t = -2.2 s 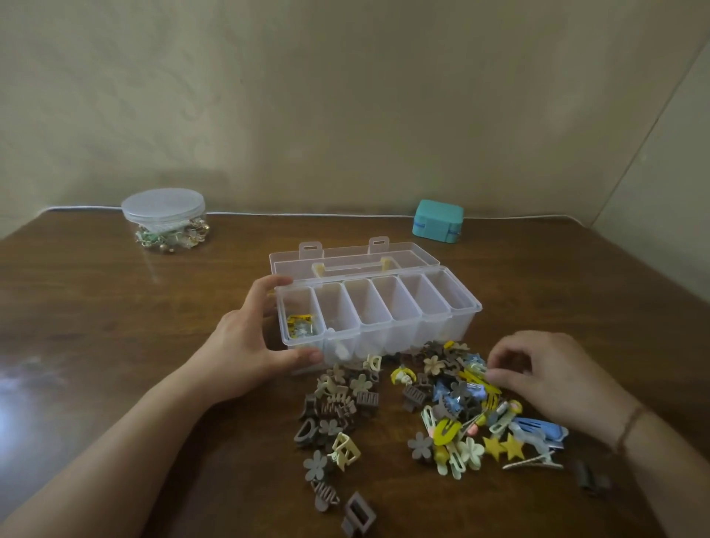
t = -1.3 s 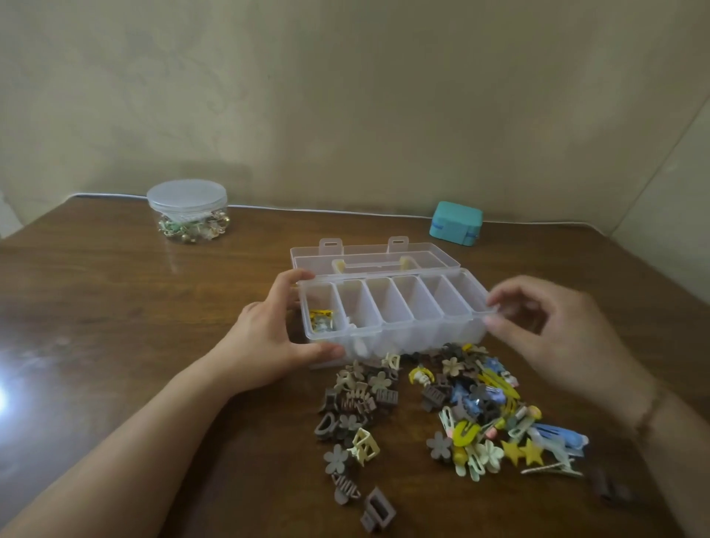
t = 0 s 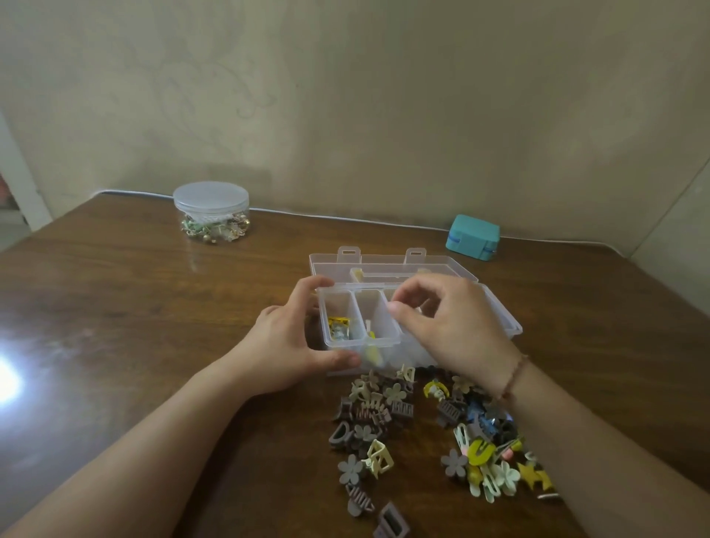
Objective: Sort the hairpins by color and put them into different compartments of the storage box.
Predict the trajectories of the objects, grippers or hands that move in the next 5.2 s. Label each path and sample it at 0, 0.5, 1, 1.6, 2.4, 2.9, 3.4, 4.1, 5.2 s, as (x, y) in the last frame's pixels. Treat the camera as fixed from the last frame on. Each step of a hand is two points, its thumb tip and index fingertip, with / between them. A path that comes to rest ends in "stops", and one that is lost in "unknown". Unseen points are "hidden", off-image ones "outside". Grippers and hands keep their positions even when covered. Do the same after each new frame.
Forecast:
dark yellow hairpin: (513, 407) (513, 407) (503, 394) (390, 294) (369, 323) stops
pale green clip with yellow tip: (542, 447) (542, 447) (542, 447) (542, 447) hidden hidden (558, 437) (399, 303) hidden
white alligator clip: (549, 495) (549, 495) (549, 495) (549, 495) (549, 495) (549, 495) (549, 495) (549, 495) (531, 417)
right hand: (388, 301)/(391, 306) (503, 401)/(490, 385) (499, 403)/(494, 391) (385, 300)/(390, 290) (551, 486)/(541, 462) (536, 452)/(536, 454) (570, 445)/(537, 433) (393, 295)/(397, 290) (533, 435)/(534, 426)

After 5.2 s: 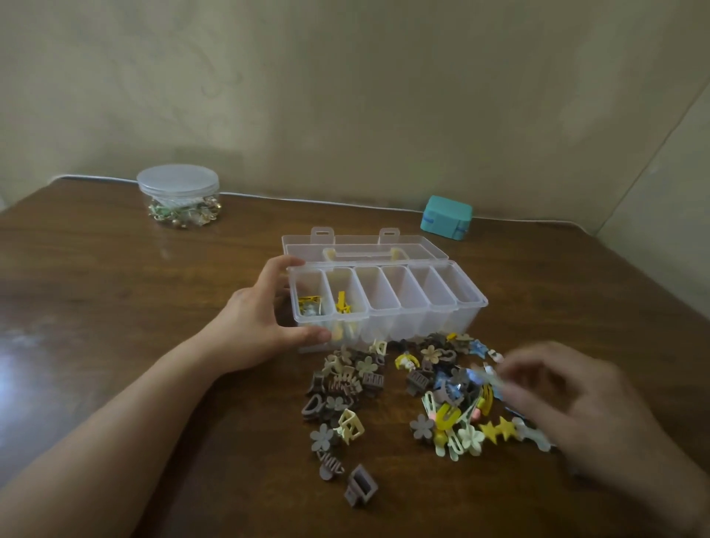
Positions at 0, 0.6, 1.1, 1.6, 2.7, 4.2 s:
blue snap clip: (527, 417) (527, 417) (532, 419) (519, 394) hidden hidden
right hand: (491, 394)/(492, 386) (421, 266)/(421, 271) (543, 413)/(519, 411) (528, 408)/(503, 387) (444, 442)/(424, 419) (422, 461)/(416, 429)

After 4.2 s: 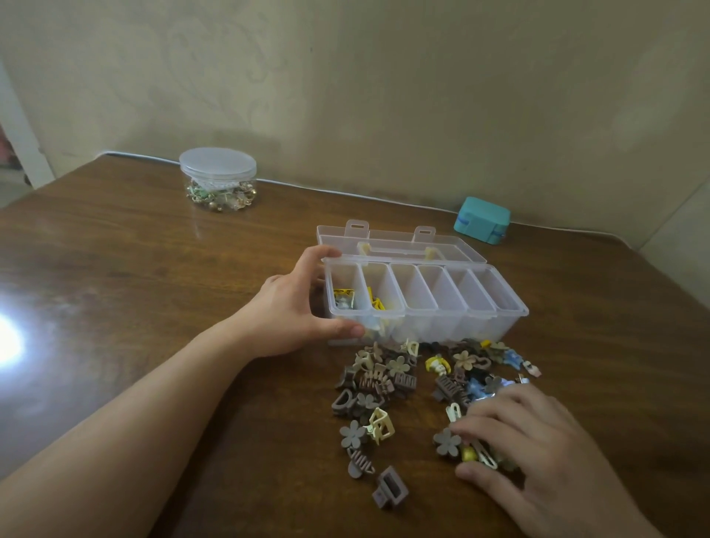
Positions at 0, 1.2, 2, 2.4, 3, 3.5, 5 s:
round yellow and white clip: (438, 365) (434, 362) (449, 371) (415, 294) hidden hidden hidden
long mint hair clip: (485, 456) (485, 456) (485, 456) (485, 456) (485, 456) (456, 432) hidden
white flower hair clip: (573, 457) (573, 457) (573, 457) (573, 457) (573, 457) hidden (593, 468)
left hand: (367, 330)/(345, 251) (366, 328)/(344, 250) (367, 326)/(344, 250) (365, 325)/(341, 247) (361, 328)/(343, 248) (362, 329)/(344, 248) (381, 352)/(365, 261)
right hand: (456, 470)/(450, 436) (415, 358)/(411, 331) (447, 387)/(427, 365) (420, 286)/(400, 290) (512, 372)/(494, 359) (490, 454)/(480, 447) (580, 472)/(585, 454)

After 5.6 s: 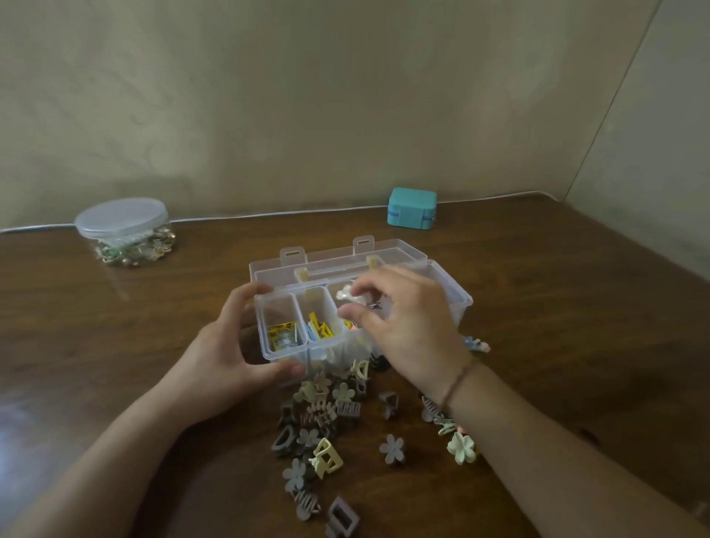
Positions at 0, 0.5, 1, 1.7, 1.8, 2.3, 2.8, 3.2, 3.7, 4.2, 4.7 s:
white flower hair clip: (354, 296) (347, 322) (347, 322) hidden hidden hidden hidden hidden hidden hidden hidden
mint clip with pink and yellow beads: (453, 428) (453, 428) (446, 424) (361, 311) (360, 317) (358, 321) (357, 324) (351, 319) stops
pale blue and white clip: (478, 371) (478, 371) (478, 371) (478, 371) (478, 371) (478, 371) (478, 371) (478, 371) (483, 372) (491, 364) (486, 371)
right hand: (339, 309)/(349, 298) (485, 418)/(476, 395) (446, 442)/(448, 426) (354, 284)/(358, 289) (357, 276)/(361, 285) (486, 349)/(479, 331) (360, 306)/(351, 310) (347, 291)/(344, 293) (468, 391)/(455, 362) (481, 380)/(464, 353) (478, 387)/(458, 353)

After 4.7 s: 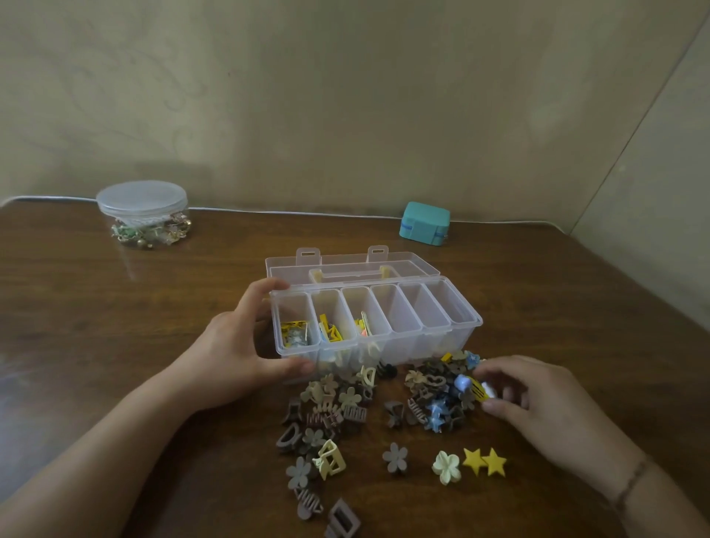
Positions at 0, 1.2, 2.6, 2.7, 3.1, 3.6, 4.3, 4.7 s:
light blue star clip: (473, 361) (473, 361) (362, 330) stops
small pink and white clip: (488, 368) (488, 368) (488, 368) (488, 368) (495, 377) (440, 353) (357, 319) (357, 319)
right hand: (480, 406)/(464, 370) (470, 364)/(455, 338) (387, 306)/(376, 296) (447, 306)/(437, 296) (490, 380)/(479, 372) (431, 311)/(411, 306) (489, 399)/(477, 379) (481, 396)/(465, 364)

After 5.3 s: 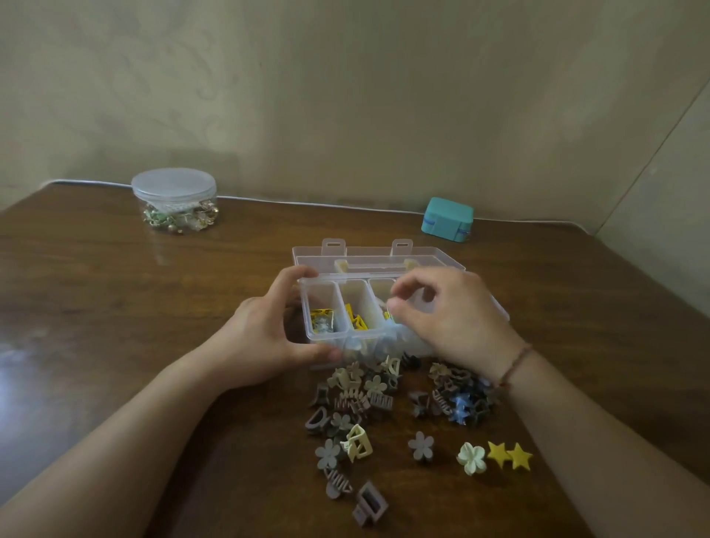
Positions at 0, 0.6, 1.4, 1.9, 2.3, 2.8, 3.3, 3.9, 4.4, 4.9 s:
yellow hollow star clip: (472, 353) (472, 353) (480, 352) (485, 352) (354, 312) stops
translucent blue star claw clip: (461, 407) (461, 407) (461, 407) (461, 407) (461, 407) (461, 407) (461, 407) (461, 407) (463, 408) (389, 306)
left hand: (340, 358)/(324, 269) (342, 359)/(325, 271) (342, 361)/(325, 270) (342, 358)/(322, 269) (341, 358)/(324, 271) (344, 357)/(323, 271) (345, 361)/(323, 270) (332, 340)/(313, 265) (326, 330)/(311, 271) (329, 346)/(307, 267)
right hand: (388, 298)/(388, 294) (482, 398)/(464, 391) (473, 363)/(453, 339) (507, 363)/(495, 347) (355, 301)/(361, 303) (488, 390)/(471, 371) (443, 450)/(414, 400) (498, 417)/(483, 376) (469, 423)/(453, 394) (381, 316)/(379, 297)

